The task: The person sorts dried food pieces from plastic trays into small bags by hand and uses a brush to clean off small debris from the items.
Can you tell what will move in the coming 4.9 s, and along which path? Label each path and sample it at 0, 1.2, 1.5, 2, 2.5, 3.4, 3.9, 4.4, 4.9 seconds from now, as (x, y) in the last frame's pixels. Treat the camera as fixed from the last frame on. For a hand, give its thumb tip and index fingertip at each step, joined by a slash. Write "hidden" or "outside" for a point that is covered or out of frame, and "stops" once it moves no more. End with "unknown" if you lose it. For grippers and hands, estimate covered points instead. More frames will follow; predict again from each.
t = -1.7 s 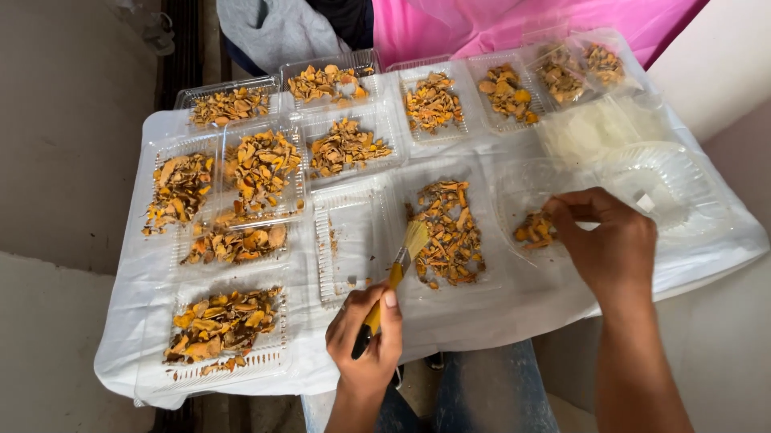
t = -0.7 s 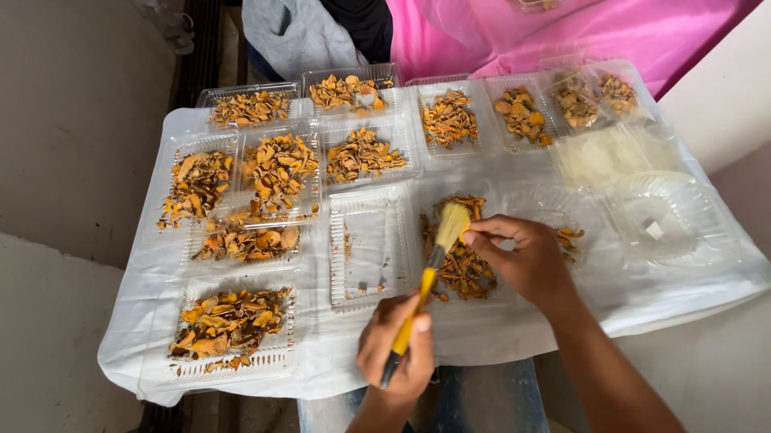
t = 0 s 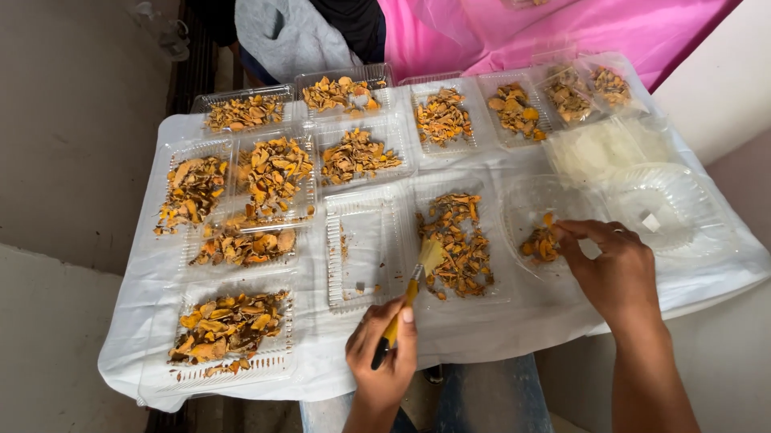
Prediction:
yellow-handled paintbrush: (411, 295) (417, 303) (407, 298) (381, 306) (390, 299) (402, 301) (376, 307) (433, 297) (424, 292)
left hand: (409, 315)/(405, 303) (411, 330)/(412, 311) (401, 324)/(400, 304) (369, 330)/(370, 308) (381, 323)/(377, 304) (394, 323)/(395, 305) (366, 330)/(367, 313) (425, 324)/(423, 303) (420, 308)/(420, 299)
right hand: (560, 235)/(558, 223) (471, 247)/(466, 240) (542, 235)/(543, 231) (436, 255)/(429, 250) (442, 247)/(437, 246) (563, 243)/(565, 239) (441, 234)/(442, 240) (476, 238)/(472, 230) (507, 233)/(504, 227)

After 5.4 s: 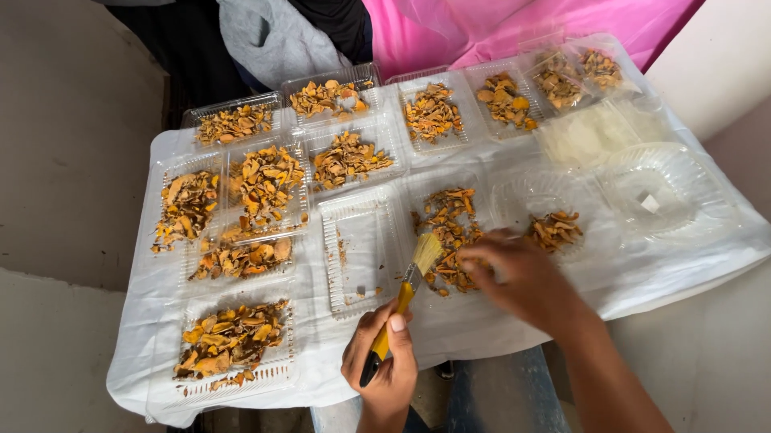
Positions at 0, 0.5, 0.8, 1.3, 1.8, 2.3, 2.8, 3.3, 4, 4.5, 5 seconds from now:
yellow-handled paintbrush: (404, 300) (392, 304) (408, 298) (426, 292) (406, 295) (381, 296) (386, 297) (407, 302) (400, 300) (390, 303) (408, 312)
dried orange slice: hidden hidden (453, 237) (468, 230) hidden hidden hidden hidden hidden hidden hidden
left hand: (397, 319)/(394, 303) (383, 324)/(382, 308) (398, 319)/(399, 302) (413, 315)/(417, 302) (399, 309)/(401, 299) (373, 313)/(374, 300) (379, 313)/(379, 300) (407, 324)/(404, 316) (394, 318)/(391, 304) (384, 321)/(379, 306) (400, 331)/(406, 323)
right hand: (473, 262)/(471, 253) (447, 265)/(441, 260) (461, 249)/(454, 238) (473, 241)/(462, 231) (555, 222)/(544, 209) (467, 247)/(456, 237) (445, 260)/(445, 254) (458, 263)/(454, 252) (518, 227)/(526, 227) (448, 256)/(451, 265) (472, 240)/(468, 239)

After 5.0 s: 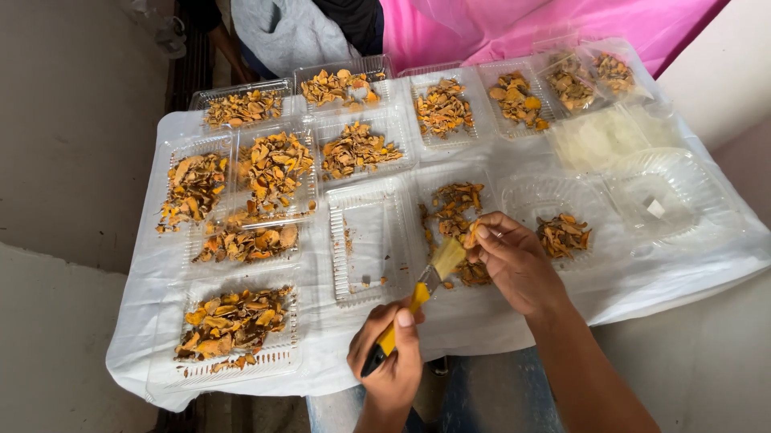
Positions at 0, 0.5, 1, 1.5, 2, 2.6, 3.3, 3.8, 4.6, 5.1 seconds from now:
yellow-handled paintbrush: (418, 298) (415, 289) (405, 290) (436, 300) (421, 286) (418, 291) (415, 289) (413, 294) (436, 285) (415, 286)
dried orange slice: (471, 235) (562, 222) hidden hidden hidden hidden hidden hidden hidden hidden
left hand: (410, 316)/(415, 309) (407, 307)/(405, 294) (400, 308)/(395, 294) (426, 318)/(427, 304) (413, 305)/(412, 291) (411, 313)/(411, 298) (407, 309)/(407, 296) (405, 312)/(403, 299) (433, 302)/(431, 291) (409, 303)/(407, 288)
right hand: (481, 233)/(477, 232) (571, 234)/(569, 221) (469, 252)/(474, 256) (480, 255)/(479, 253) (514, 250)/(520, 246) (482, 239)/(483, 243) (567, 229)/(575, 221) (482, 251)/(488, 259) (519, 234)/(518, 228) (487, 248)/(476, 236)

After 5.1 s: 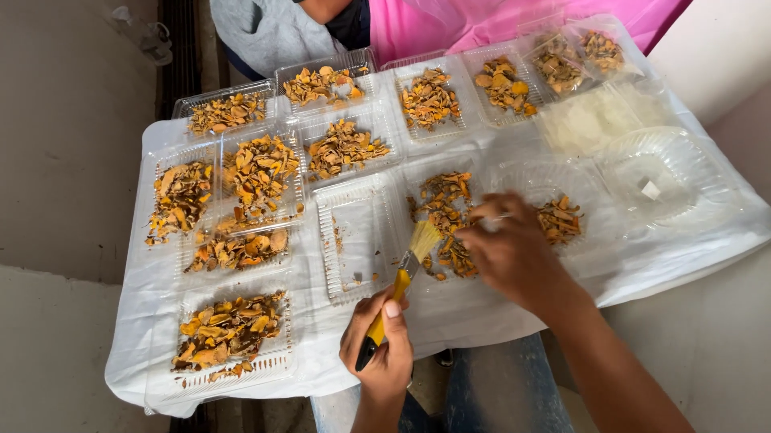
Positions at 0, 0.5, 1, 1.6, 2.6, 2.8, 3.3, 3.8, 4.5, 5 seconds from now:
yellow-handled paintbrush: (399, 287) (394, 288) (424, 285) (398, 279) (417, 280) (421, 286) (418, 284) (423, 293) (427, 298) (426, 284)
dried orange slice: hidden (447, 229) (462, 220) hidden hidden hidden hidden hidden hidden hidden
left hand: (394, 306)/(392, 290) (386, 310)/(385, 295) (418, 309)/(416, 294) (392, 298)/(389, 283) (409, 297)/(409, 285) (411, 305)/(411, 290) (415, 299)/(414, 290) (429, 311)/(423, 299) (418, 328)/(418, 305) (426, 306)/(421, 289)
right hand: (475, 243)/(464, 230) (453, 236)/(451, 233) (470, 229)/(465, 221) (470, 250)/(476, 248) (465, 222)/(460, 218) (468, 224)/(463, 219) (545, 217)/(545, 206) (342, 206)/(327, 210) (474, 226)/(472, 229) (561, 215)/(561, 211)

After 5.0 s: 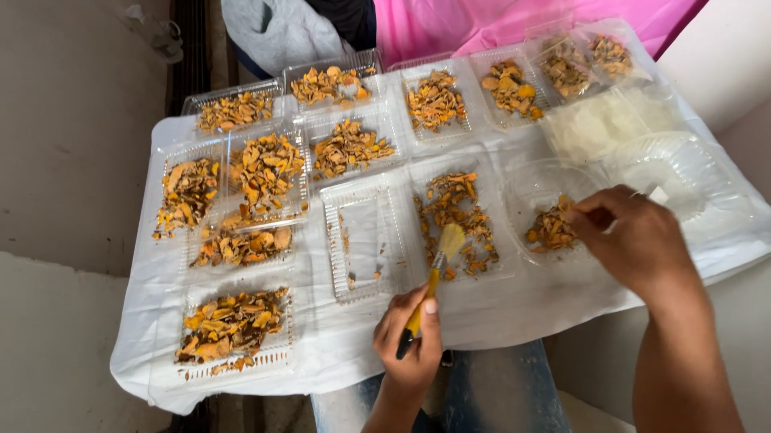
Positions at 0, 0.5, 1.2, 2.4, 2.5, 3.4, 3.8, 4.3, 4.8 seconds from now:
yellow-handled paintbrush: (432, 284) (467, 312) (450, 311) (446, 288) (429, 287) (438, 273) (436, 282) (413, 275) (402, 275)
left hand: (432, 307)/(427, 289) (475, 310)/(467, 297) (459, 305)/(452, 292) (450, 310)/(445, 293) (435, 311)/(426, 293) (429, 303)/(427, 287) (437, 304)/(435, 288) (412, 292)/(409, 278) (401, 297)/(397, 281)
right hand: (568, 219)/(568, 215) (399, 267)/(393, 275) (385, 257)/(387, 268) (547, 219)/(539, 213) (500, 200)/(495, 198) (478, 210)/(471, 208) (489, 210)/(482, 205) (544, 211)/(539, 199) (470, 190)/(472, 199)

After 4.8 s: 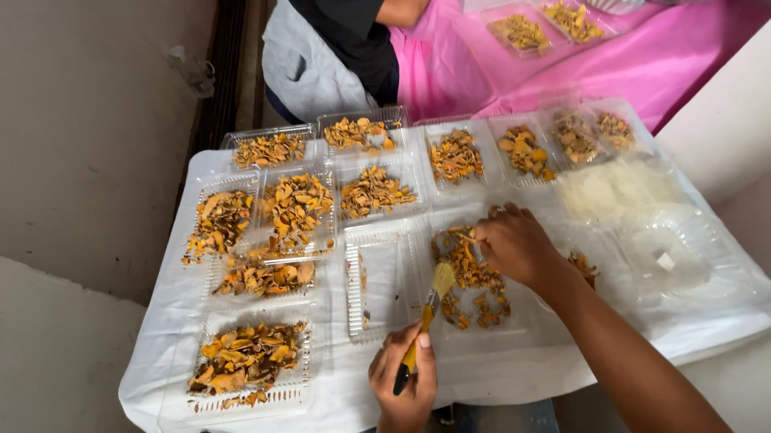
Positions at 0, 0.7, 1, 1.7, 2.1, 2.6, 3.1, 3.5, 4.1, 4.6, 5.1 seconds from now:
yellow-handled paintbrush: (426, 319) (453, 326) (433, 321) (427, 326) (462, 317) (441, 319) (414, 329) (433, 326) (437, 320) (413, 319) (410, 323)
long dried orange slice: (466, 236) (486, 256) hidden hidden hidden hidden hidden hidden hidden hidden hidden
left hand: (424, 340)/(421, 324) (448, 337)/(450, 329) (427, 340)/(429, 328) (423, 347)/(419, 329) (456, 351)/(452, 331) (434, 337)/(438, 329) (404, 344)/(408, 337) (425, 349)/(430, 334) (431, 338)/(432, 324) (407, 336)/(406, 321) (401, 343)/(402, 328)
right hand: (486, 242)/(488, 249) (499, 273)/(495, 267) (577, 277)/(575, 275) (471, 252)/(468, 253) (496, 260)/(490, 251) (556, 269)/(552, 259) (466, 274)/(474, 272) (477, 274)/(473, 270) (550, 281)/(548, 272) (538, 262)/(550, 263) (465, 249)/(471, 254)

